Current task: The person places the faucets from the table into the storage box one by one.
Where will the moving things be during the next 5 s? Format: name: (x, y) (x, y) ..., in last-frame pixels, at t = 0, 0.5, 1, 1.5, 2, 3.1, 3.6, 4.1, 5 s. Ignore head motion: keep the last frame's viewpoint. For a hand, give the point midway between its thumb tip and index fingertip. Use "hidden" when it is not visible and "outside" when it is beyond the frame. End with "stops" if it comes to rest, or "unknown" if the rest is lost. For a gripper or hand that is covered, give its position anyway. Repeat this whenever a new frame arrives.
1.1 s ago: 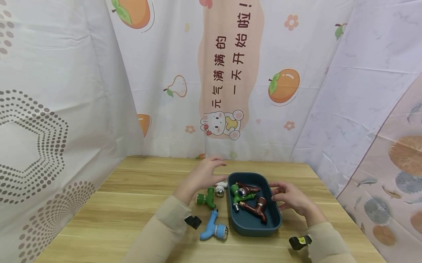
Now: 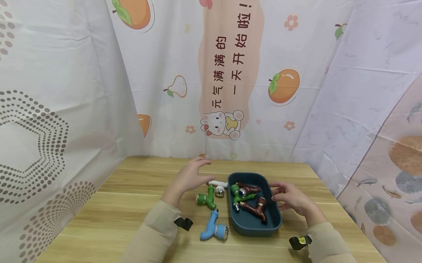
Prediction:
left hand: (212, 171) (208, 173) (206, 176) (205, 180) (204, 188) (204, 202) (203, 204) (203, 204) (201, 201)

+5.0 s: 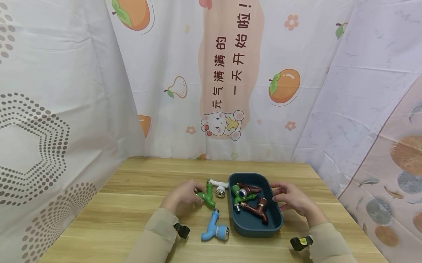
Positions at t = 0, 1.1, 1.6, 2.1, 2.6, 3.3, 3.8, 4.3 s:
green faucet: (208, 197) (205, 192) (205, 190) (205, 188) (207, 187) (212, 186) (219, 184) (226, 183)
left hand: (202, 202) (199, 196) (199, 193) (200, 191) (200, 191) (207, 191) (214, 187) (220, 186)

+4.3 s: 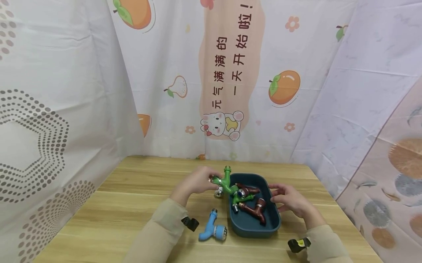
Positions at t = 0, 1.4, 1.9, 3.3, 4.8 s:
green faucet: (225, 183) (245, 189) (251, 197) (259, 212) (254, 219)
left hand: (219, 186) (241, 190) (246, 199) (255, 214) (253, 207)

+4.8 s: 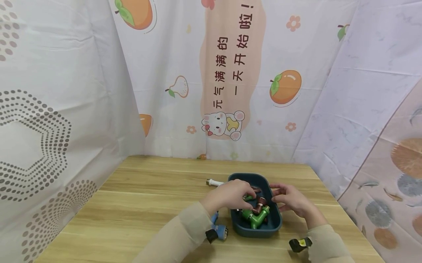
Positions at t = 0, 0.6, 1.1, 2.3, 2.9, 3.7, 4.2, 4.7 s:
left hand: (253, 207) (242, 198) (233, 194) (217, 194) (214, 202) (215, 214) (216, 221) (216, 222)

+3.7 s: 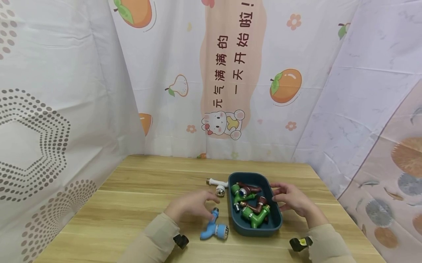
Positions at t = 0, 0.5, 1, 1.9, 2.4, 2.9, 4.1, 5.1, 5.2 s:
blue faucet: (213, 229) (213, 229) (213, 229) (213, 227) (213, 226) (213, 225) (212, 223) (210, 215) (209, 214)
left hand: (216, 214) (216, 220) (216, 221) (216, 223) (217, 226) (217, 225) (217, 223) (213, 213) (213, 213)

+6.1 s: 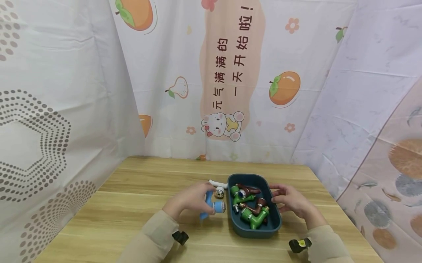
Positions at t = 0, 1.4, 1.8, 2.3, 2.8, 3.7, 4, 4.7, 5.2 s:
blue faucet: (210, 206) (217, 188) (220, 183) (224, 180) (230, 179) (239, 180) (241, 181) (246, 181) (247, 182)
left hand: (214, 204) (221, 187) (223, 181) (228, 177) (233, 176) (241, 176) (243, 178) stops

